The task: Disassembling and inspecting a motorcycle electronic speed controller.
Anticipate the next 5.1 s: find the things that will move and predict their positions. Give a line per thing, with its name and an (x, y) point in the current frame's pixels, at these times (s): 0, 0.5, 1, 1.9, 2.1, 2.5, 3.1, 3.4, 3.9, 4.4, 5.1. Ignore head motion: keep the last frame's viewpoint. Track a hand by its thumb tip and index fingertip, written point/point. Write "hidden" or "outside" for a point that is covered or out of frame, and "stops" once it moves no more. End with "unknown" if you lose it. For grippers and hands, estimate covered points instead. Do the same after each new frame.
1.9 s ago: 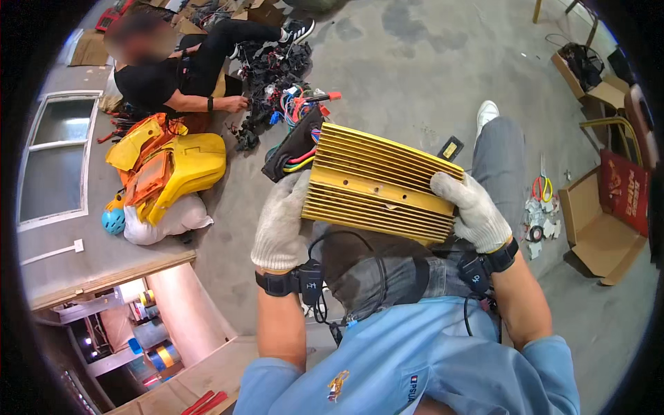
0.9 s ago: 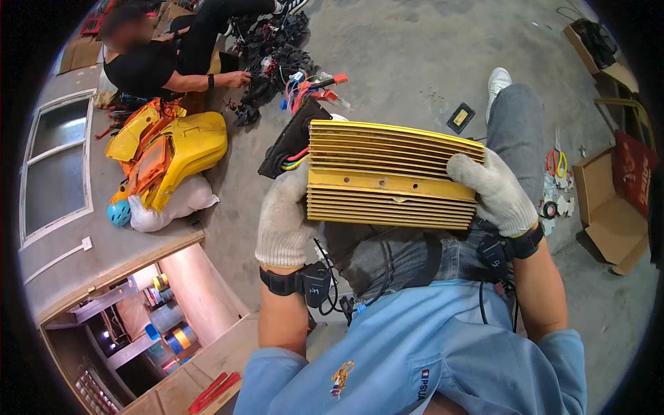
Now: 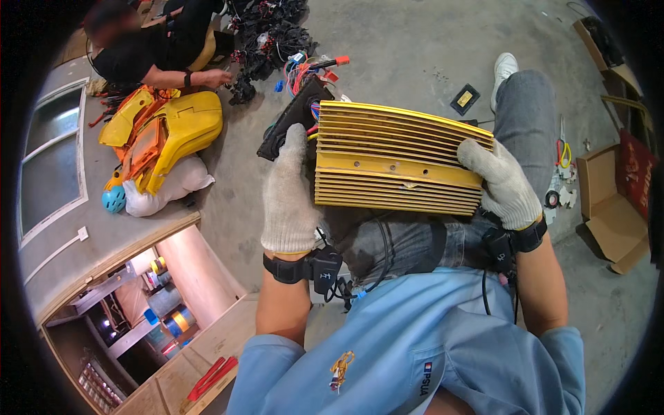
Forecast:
gold finned speed controller with wires: (400, 160) (401, 158) (405, 162) (407, 172) (414, 169) (413, 168) (415, 166) (416, 164) (416, 163) (423, 164) (424, 172)
left hand: (292, 129)/(320, 122) (334, 176)/(323, 126) (337, 183)/(333, 139) (338, 198)/(349, 164) (340, 196)/(350, 163) (341, 194)/(350, 162) (343, 190)/(351, 161) (353, 185)/(355, 151) (342, 186)/(335, 131) (351, 191)/(364, 164) (354, 177)/(364, 171)
right hand: (460, 145)/(438, 136) (463, 153)/(441, 141) (463, 157)/(443, 145) (466, 165)/(441, 153) (468, 163)/(442, 149) (471, 162)/(445, 145) (474, 169)/(450, 147) (472, 162)/(454, 146) (474, 159)/(451, 140) (481, 150)/(456, 137) (489, 159)/(459, 146)

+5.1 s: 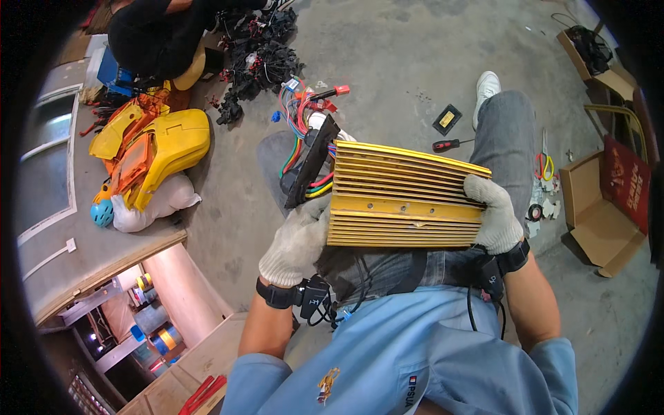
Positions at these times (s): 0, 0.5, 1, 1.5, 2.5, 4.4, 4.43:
gold finned speed controller with wires: (406, 196) (402, 204) (403, 203) (404, 198) (396, 194) (442, 44) (444, 41)
left hand: (338, 202)/(349, 196) (337, 242)/(347, 216) (333, 241)/(347, 218) (336, 236)/(342, 207) (336, 204)/(338, 188) (428, 211)/(447, 162) (437, 221)/(462, 177)
right hand: (469, 182)/(440, 170) (462, 178)/(436, 172) (467, 173)/(440, 168) (468, 165)/(442, 162) (458, 149)/(435, 166) (427, 44)/(380, 43) (427, 44)/(381, 43)

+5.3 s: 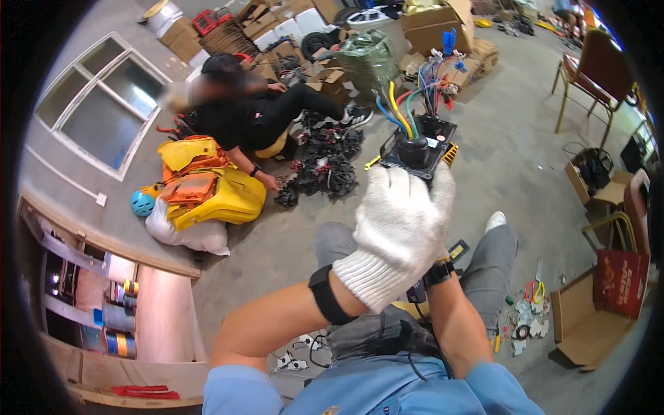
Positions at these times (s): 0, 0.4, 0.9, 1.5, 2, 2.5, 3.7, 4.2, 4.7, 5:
gold finned speed controller with wires: (417, 163) (410, 181) (396, 195) (408, 171) (377, 173) (358, 181) (374, 193) stops
left hand: (425, 204)/(433, 167) (396, 191)/(394, 155) (388, 213)/(364, 170) (402, 200)/(402, 147) (346, 163)/(344, 130) (320, 162)/(324, 149) (363, 150)/(333, 163) (340, 138)/(334, 169) (344, 144)/(330, 175) (349, 143)/(334, 177)
right hand: (433, 190)/(408, 181) (438, 194)/(411, 187) (442, 200)/(415, 195) (426, 200)/(397, 191) (422, 190)/(396, 181) (405, 195)/(386, 186) (407, 207)/(393, 205) (400, 209)/(390, 204) (399, 213)/(391, 206) (402, 213)/(397, 206)

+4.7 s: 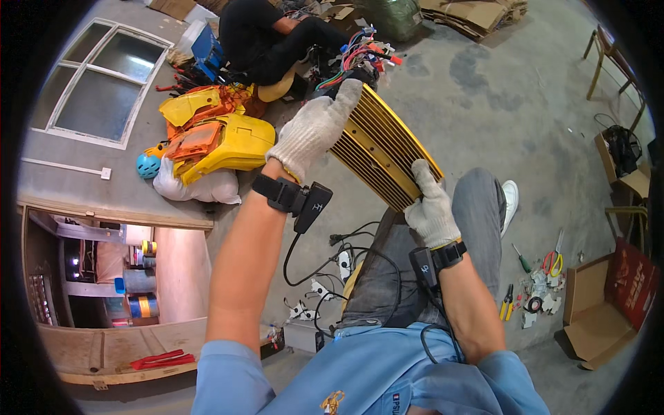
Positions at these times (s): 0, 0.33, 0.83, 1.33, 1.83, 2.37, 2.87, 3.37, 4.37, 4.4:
gold finned speed controller with wires: (382, 145) (388, 144) (402, 148) (404, 144) (409, 151) (420, 145) (415, 150) (435, 147) (403, 156) (401, 156)
left hand: (352, 80)/(339, 117) (359, 79)/(344, 119) (392, 99)/(367, 123) (378, 79)/(359, 99) (405, 129)/(384, 105) (402, 133)/(389, 110) (403, 137)/(385, 115) (438, 133)/(410, 109) (382, 108)/(380, 100) (379, 107)/(379, 100)
right hand: (420, 164)/(411, 154) (424, 163)/(418, 154) (432, 164)/(419, 156) (445, 165)/(421, 152) (432, 171)/(414, 159) (440, 171)/(420, 158) (439, 171)/(422, 158) (458, 170)/(433, 153) (437, 170)/(418, 163) (436, 169)/(417, 164)

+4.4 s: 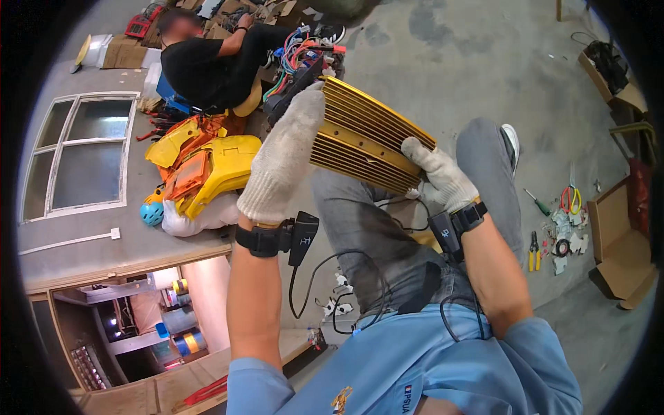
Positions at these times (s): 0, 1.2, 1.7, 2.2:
left hand: (318, 96)/(324, 87) (315, 108)/(321, 108) (319, 109)/(321, 110) (328, 114)/(326, 115)
right hand: (412, 138)/(392, 137) (403, 141)/(388, 139) (409, 134)/(395, 135) (423, 127)/(407, 133)

